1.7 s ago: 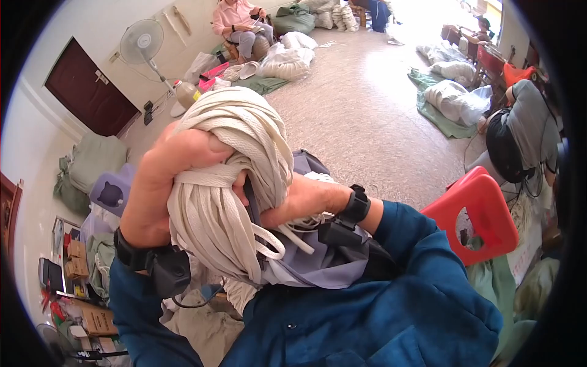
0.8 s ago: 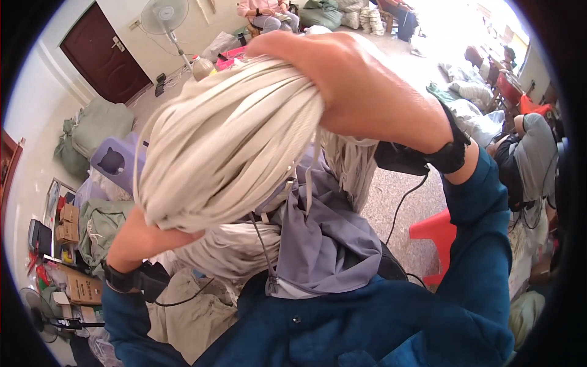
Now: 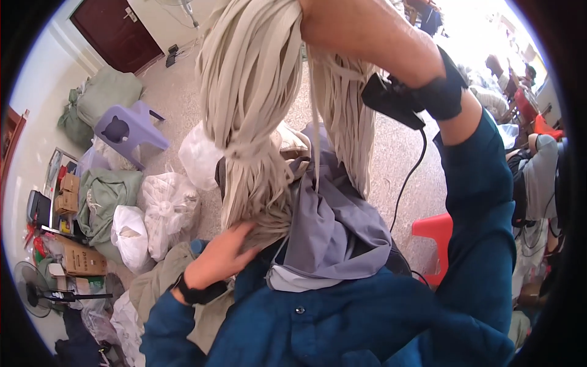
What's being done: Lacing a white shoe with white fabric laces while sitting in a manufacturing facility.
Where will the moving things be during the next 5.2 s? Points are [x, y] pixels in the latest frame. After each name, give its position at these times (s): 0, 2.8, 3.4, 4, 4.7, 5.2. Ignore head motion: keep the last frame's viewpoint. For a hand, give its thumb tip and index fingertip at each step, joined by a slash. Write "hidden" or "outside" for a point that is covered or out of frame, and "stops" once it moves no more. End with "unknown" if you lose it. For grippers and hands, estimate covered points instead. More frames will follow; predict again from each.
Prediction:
bundle of white shoelaces: [266, 55] [313, 48] [299, 78] [297, 168] [297, 157] [285, 147]
left hand: [259, 249]/[256, 225] [296, 224]/[293, 220] [186, 232]/[183, 217] [229, 285]/[228, 279] [274, 196]/[249, 146] [283, 180]/[294, 147]
right hand: [266, 11]/outside outside [356, 23]/outside [325, 145]/[313, 111] [321, 129]/[313, 96] [314, 147]/[311, 105]

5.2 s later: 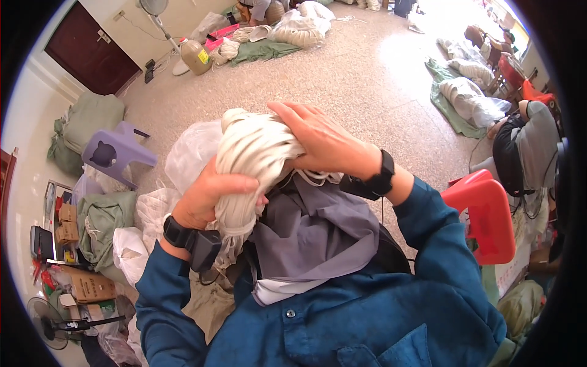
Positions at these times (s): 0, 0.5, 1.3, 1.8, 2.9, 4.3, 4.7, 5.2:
bundle of white shoelaces: [257, 151] [284, 169] [297, 210] [288, 211] [274, 225] [238, 216] [208, 213] [205, 209]
left hand: [255, 188]/[265, 151] [249, 239]/[256, 169] [238, 270]/[245, 248] [230, 228]/[225, 205] [234, 264]/[224, 239] [229, 247]/[223, 220] [194, 244]/[197, 228] [210, 228]/[168, 198]
right hand: [287, 148]/[275, 105] [331, 125]/[323, 101] [375, 219]/[369, 215] [369, 155]/[356, 169] [354, 163]/[349, 171] [235, 217]/[223, 205] [209, 230]/[175, 186] [207, 221]/[194, 207]

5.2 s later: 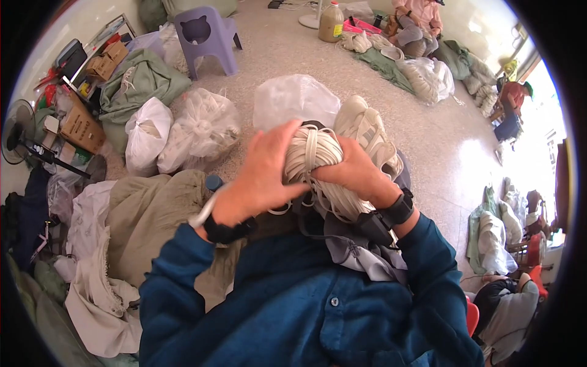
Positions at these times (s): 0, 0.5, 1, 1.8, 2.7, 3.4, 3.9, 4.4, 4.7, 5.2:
bundle of white shoelaces: [316, 161] [312, 159] [290, 217] [271, 205] [300, 203] [310, 203] [437, 232] stops
single white shoelace: hidden hidden hidden hidden [257, 156] [153, 167] [259, 181] [420, 187] [448, 191] [431, 205]
left hand: [303, 179]/[298, 121] [284, 151]/[271, 123] [262, 226]/[267, 181] [322, 262]/[318, 260] [261, 213]/[260, 204] [35, 127]/[40, 121] [245, 182]/[239, 180] [235, 167]/[229, 173] [162, 92]/[169, 93] [296, 137]/[307, 117]
right hand: [316, 173]/[307, 150] [317, 180]/[306, 154] [300, 230]/[293, 212] [271, 205]/[265, 200] [262, 155]/[248, 162] [309, 219]/[304, 188] [289, 183]/[288, 145] [484, 185]/[480, 191] [498, 218]/[492, 230] [449, 204]/[438, 206]

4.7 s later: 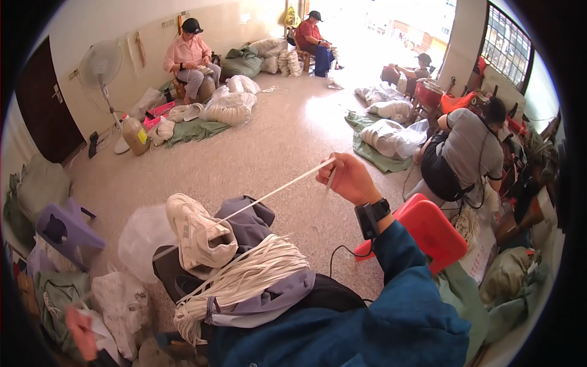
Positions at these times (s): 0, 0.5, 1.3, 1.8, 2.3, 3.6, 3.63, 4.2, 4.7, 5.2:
white sneaker: [200, 234] [200, 234] [200, 234] [200, 234] [200, 234] [193, 232] stops
single white shoelace: [271, 194] [276, 213] [232, 239] [235, 241] [238, 238] [217, 223] [215, 223] [228, 232] [232, 235] [218, 224]
left hand: [72, 312]/[76, 310] [141, 287]/[132, 269] unknown
right hand: [335, 150]/[340, 164] [288, 195]/[283, 206] [234, 228]/[237, 240] [235, 230]/[238, 241] [239, 230]/[243, 238] [222, 236]/[218, 221] [220, 245]/[214, 227] [218, 270]/[214, 245] [225, 271]/[218, 251] [219, 236]/[227, 243]

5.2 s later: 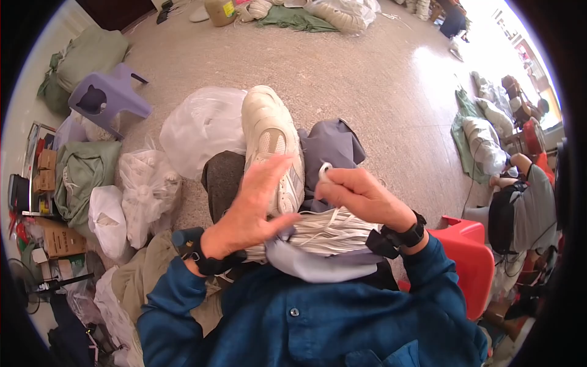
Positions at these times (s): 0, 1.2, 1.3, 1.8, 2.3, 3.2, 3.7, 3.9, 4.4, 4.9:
single white shoelace: [326, 171] [309, 209] [313, 217] [294, 170] [283, 165] [266, 164] [268, 163] [270, 162] [276, 170] [260, 175]
left hand: [297, 217]/[294, 162] [124, 229]/[121, 233] [135, 234]/[132, 237] [288, 197]/[276, 173] [284, 199]/[274, 174] [288, 198]/[283, 169] [278, 192]/[282, 171] [272, 186]/[277, 178] [281, 178]/[279, 181] [214, 209]/[213, 205]
right hand: [321, 189]/[324, 199] [508, 165]/[504, 170] [497, 168]/[493, 166] [303, 170]/[299, 169] [292, 166]/[292, 168] [291, 165]/[293, 162] [289, 164]/[296, 163] [285, 174]/[300, 171] [289, 179]/[298, 177] [295, 165]/[298, 155]

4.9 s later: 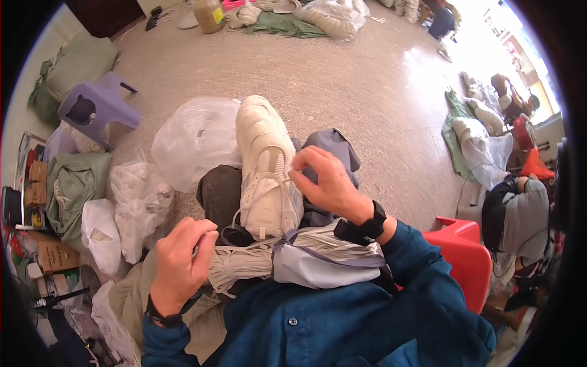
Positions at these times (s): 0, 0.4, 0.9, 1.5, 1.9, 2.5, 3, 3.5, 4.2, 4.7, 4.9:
single white shoelace: [257, 195] [267, 228] [412, 179] [310, 202] [311, 199] [285, 171] [306, 178] [307, 177] [272, 185] [269, 183] [266, 181]
left hand: [212, 233]/[211, 229] [248, 211]/[247, 201] [246, 210]/[248, 216] [306, 205]/[305, 201] [257, 214]/[259, 214] [260, 178]/[260, 177] [263, 181]/[264, 180] [262, 178]/[263, 176] [261, 188]/[260, 178] [269, 214]/[269, 209] [251, 187]/[247, 170]
right hand: [292, 182]/[293, 171] [288, 238]/[290, 243] [500, 153]/[492, 147] [319, 200]/[308, 194] [375, 187]/[372, 193] [293, 202]/[298, 201] [359, 182]/[344, 174] [363, 182]/[357, 172] [284, 191]/[284, 190] stops

